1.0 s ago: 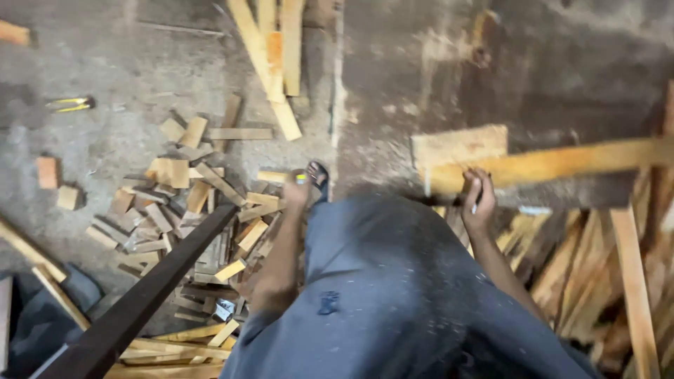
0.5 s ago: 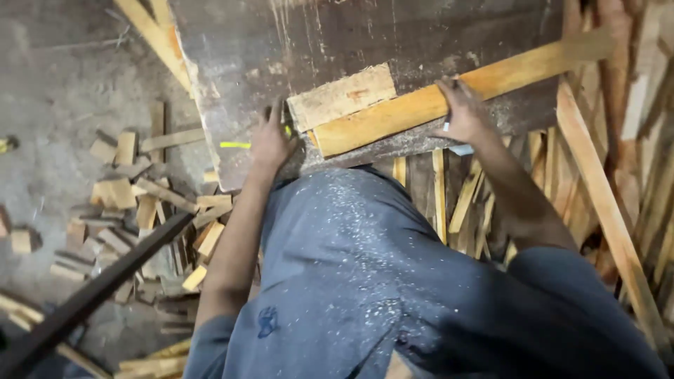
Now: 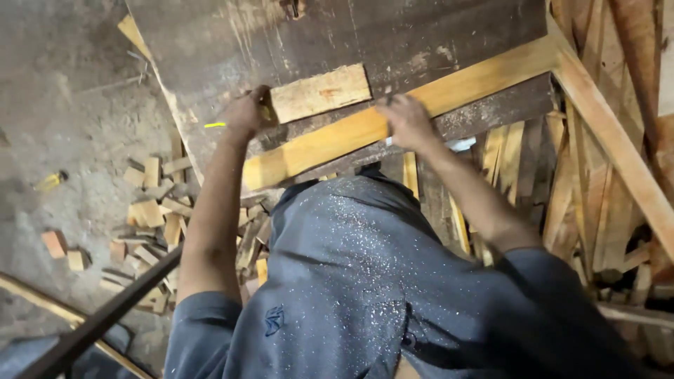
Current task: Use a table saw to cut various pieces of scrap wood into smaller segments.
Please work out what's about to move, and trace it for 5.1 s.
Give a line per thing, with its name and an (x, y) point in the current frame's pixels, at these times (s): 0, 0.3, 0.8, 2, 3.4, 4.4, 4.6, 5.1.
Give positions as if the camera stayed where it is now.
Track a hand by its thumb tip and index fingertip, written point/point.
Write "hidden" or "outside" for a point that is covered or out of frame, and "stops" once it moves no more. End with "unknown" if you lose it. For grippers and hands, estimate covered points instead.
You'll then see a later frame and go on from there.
yellow tape measure: (263, 112) (316, 128) (287, 101) (279, 92) (298, 138) stops
short pale wooden board: (320, 93) (320, 93) (320, 93) (320, 93) (337, 29) (337, 5) outside outside
black and white pencil: (390, 139) (355, 133) (403, 77) (358, 76) (367, 32) (367, 4) outside outside
left hand: (269, 113)/(266, 89) (331, 134)/(312, 84) (300, 107)/(293, 91) (287, 91)/(280, 82) (307, 48)/(293, 8) (304, 32)/outside (299, 27)/outside (285, 11)/outside
right hand: (388, 131)/(377, 105) (331, 125)/(333, 109) (383, 72)/(390, 56) (331, 76)/(334, 76) (355, 52)/outside (352, 27)/outside (348, 17)/outside outside

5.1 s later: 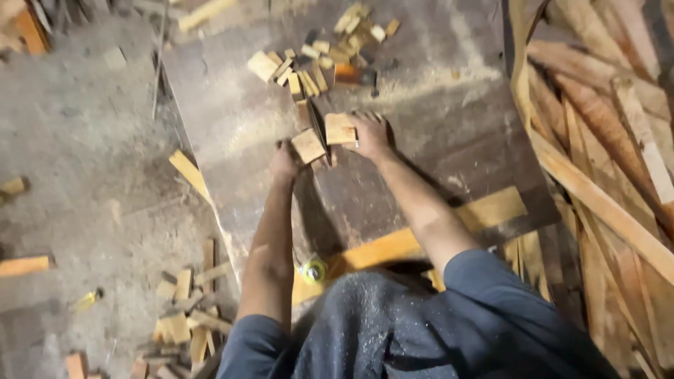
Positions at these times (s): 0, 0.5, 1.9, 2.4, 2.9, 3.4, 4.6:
short pale wooden board: (347, 128) (398, 208) (357, 205) (356, 196) (353, 179) (351, 167) (347, 158)
small square wood offcut: (307, 145) (338, 237) hidden hidden hidden hidden hidden
black and white pencil: (356, 138) hidden (387, 225) (384, 215) (381, 199) (379, 184) (375, 173)
left hand: (305, 162)/(291, 141) (346, 251)/(328, 226) (330, 194)/(329, 194) (329, 184)/(330, 186) (330, 174)/(324, 169) (329, 160)/(322, 156) (325, 151)/(321, 149)
right hand: (348, 151)/(346, 116) (366, 228)/(368, 215) (379, 216)/(383, 215) (377, 205)/(381, 206) (375, 188)/(379, 188) (372, 174)/(376, 173) (369, 165)/(373, 164)

